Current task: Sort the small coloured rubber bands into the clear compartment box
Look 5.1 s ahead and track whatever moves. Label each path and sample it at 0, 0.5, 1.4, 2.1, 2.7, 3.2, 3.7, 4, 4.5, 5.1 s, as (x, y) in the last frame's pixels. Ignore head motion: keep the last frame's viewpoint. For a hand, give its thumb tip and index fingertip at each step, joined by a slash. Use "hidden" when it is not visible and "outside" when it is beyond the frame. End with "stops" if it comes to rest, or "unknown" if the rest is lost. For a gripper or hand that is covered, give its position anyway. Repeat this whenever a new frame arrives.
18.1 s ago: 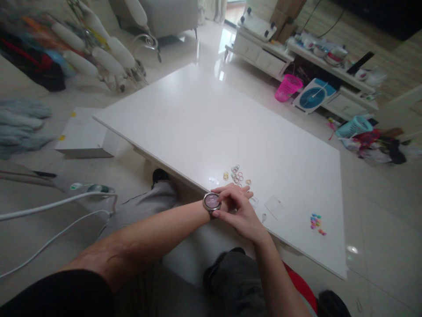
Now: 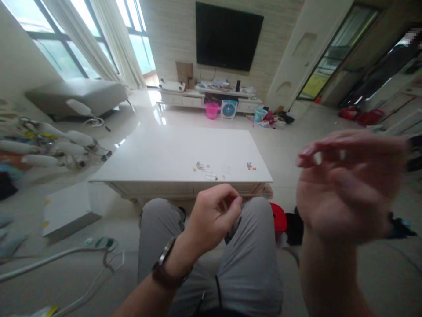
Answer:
left hand: (242, 200)/(242, 212) (204, 161)/(205, 162) (202, 176)/(203, 179) (203, 169)/(204, 171) (195, 168)/(195, 168) (194, 169)/(192, 164) (192, 172)/(193, 170) stops
right hand: (337, 173)/(341, 146) (226, 148)/(226, 149) (214, 180)/(213, 173) (213, 175)/(209, 166) (216, 177)/(211, 169) (212, 178)/(208, 169) (212, 177)/(208, 173) (212, 176)/(209, 172) stops

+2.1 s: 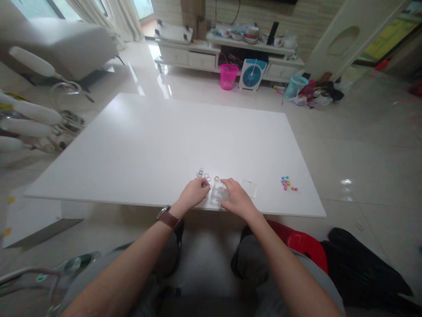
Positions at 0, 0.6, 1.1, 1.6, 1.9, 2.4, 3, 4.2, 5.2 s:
left hand: (209, 188)/(210, 191) (195, 184)/(196, 181) (193, 185)/(191, 174) (191, 188)/(192, 182) (190, 185)/(192, 181) (193, 183)/(193, 184) (191, 183)/(191, 186) (196, 185)/(195, 187) (196, 184)/(198, 187)
right hand: (225, 201)/(219, 182) (229, 201)/(221, 185) (221, 204)/(217, 185) (222, 201)/(217, 192) (222, 201)/(218, 191) (225, 199)/(221, 191) (223, 199)/(221, 193) (219, 190)/(220, 186) (217, 186)/(218, 184)

